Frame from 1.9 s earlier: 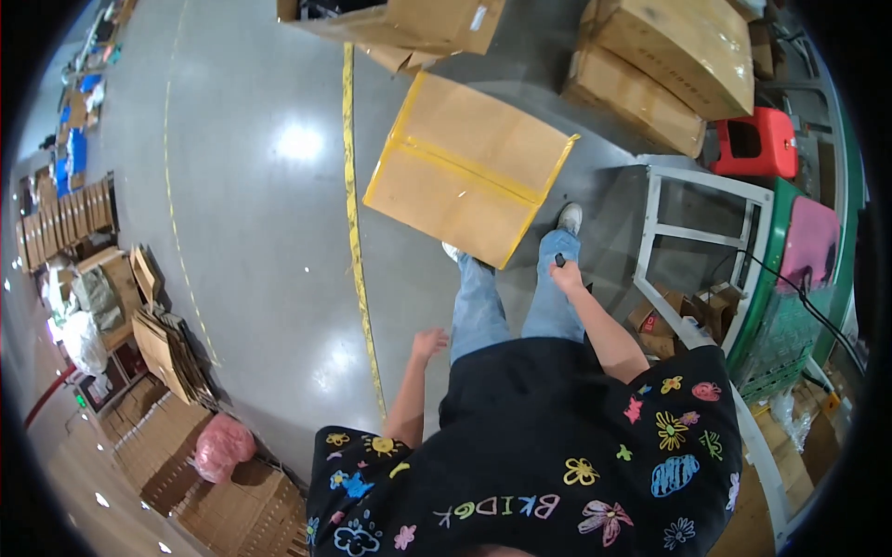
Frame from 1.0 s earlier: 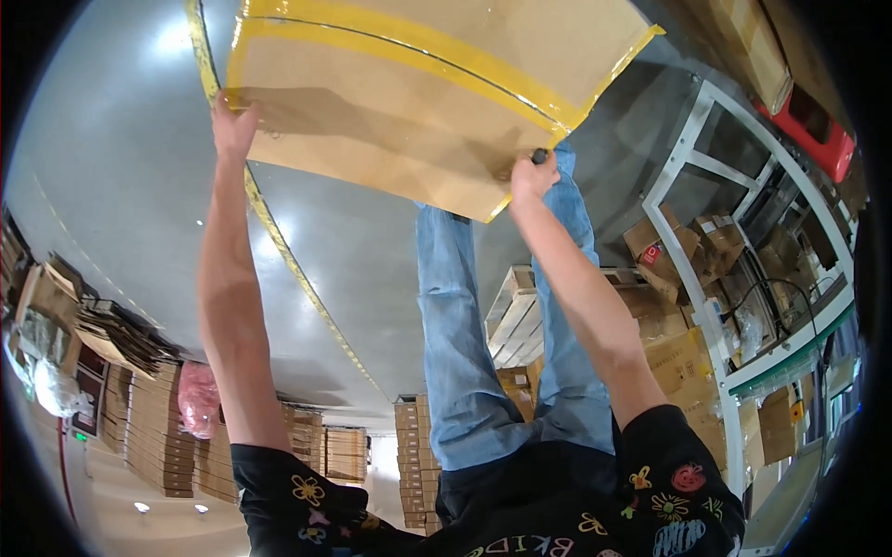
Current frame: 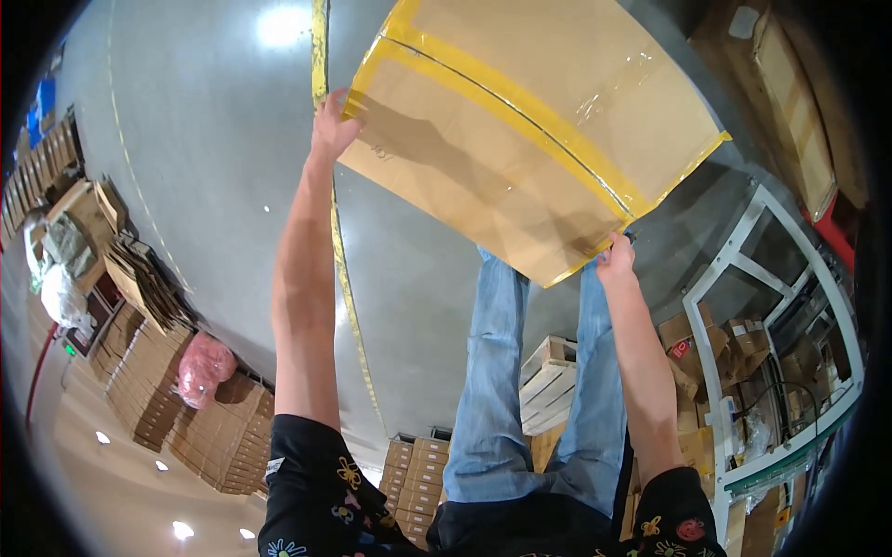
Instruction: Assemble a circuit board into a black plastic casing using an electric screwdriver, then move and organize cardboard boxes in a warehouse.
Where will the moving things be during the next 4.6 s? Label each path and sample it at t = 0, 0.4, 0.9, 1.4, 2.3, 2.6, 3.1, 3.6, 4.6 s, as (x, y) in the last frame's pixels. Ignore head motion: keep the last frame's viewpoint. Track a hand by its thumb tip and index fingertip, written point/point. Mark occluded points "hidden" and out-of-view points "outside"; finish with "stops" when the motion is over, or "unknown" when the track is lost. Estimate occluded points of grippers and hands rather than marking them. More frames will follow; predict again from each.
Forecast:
cardboard box with yellow tape: (523, 123) (539, 123) (718, 192) hidden hidden hidden hidden hidden hidden
small black box cutter: (629, 238) (644, 236) (762, 244) hidden hidden hidden hidden hidden hidden
left hand: (358, 119)/(344, 92) (371, 108)/(358, 89) (324, 180)/(319, 191) unknown
right hand: (610, 229)/(608, 225) (627, 232)/(625, 226) (744, 239)/(743, 229) unknown

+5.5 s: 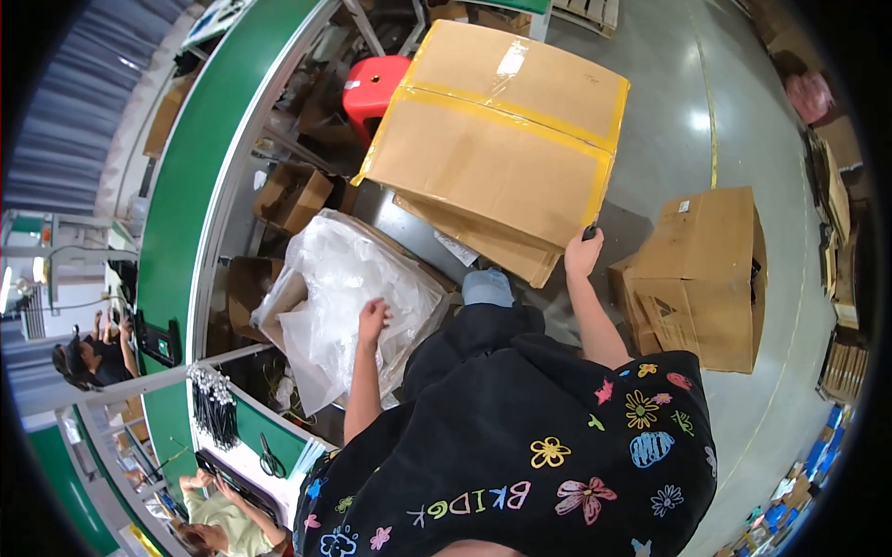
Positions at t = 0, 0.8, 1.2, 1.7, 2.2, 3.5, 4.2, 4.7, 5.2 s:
cardboard box with yellow tape: (499, 132) (545, 98) (537, 108) (539, 131) (557, 149) (552, 124) stops
small black box cutter: (590, 233) (663, 157) (657, 171) (650, 236) hidden (476, 51) (599, 107) (664, 153) (643, 193)
left hand: (384, 304)/(383, 299) (453, 147)/(445, 141) (444, 176)/(436, 160) (441, 167)/(420, 143) (460, 174)/(445, 141) (385, 158)/(384, 155) (498, 85)/(506, 73) (522, 102)/(532, 82) (525, 98)/(530, 84)
right hand: (582, 228)/(601, 229) (656, 155)/(664, 156) (654, 162)/(657, 172) (646, 227)/(651, 241) (596, 253)/(604, 260) (481, 55)/(484, 53) (673, 181)/(674, 180) (664, 152)/(669, 153) (641, 191)/(645, 190)

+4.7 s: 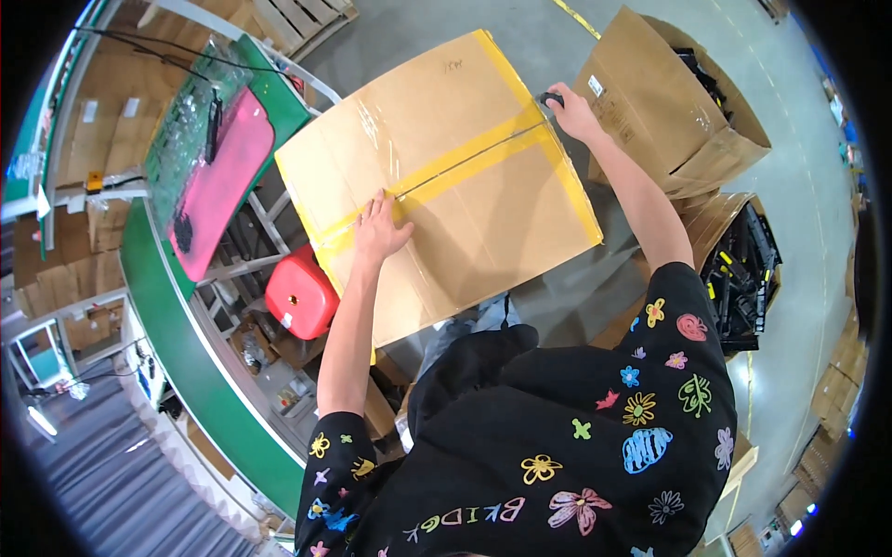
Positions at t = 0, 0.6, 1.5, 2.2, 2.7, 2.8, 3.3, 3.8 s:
cardboard box with yellow tape: (439, 184) (439, 184) (395, 220) (369, 244) (445, 225) (446, 223) (450, 204) (453, 202)
small black box cutter: (552, 99) (582, 169) (493, 203) (333, 236) (442, 317) (448, 328) (453, 315) (458, 318)
left hand: (409, 225)/(389, 193) (405, 219)/(390, 195) (348, 270)/(340, 256) (416, 446)/(421, 443) (418, 404)/(427, 397) (404, 380)/(414, 371) (357, 218)/(364, 177) (353, 204)/(379, 176)
right hand: (552, 98)/(555, 91) (581, 172)/(580, 163) (479, 216)/(494, 192) (333, 241)/(339, 234) (429, 319)/(443, 310) (439, 331)/(453, 327) (444, 318)/(454, 325) (449, 316)/(460, 326)

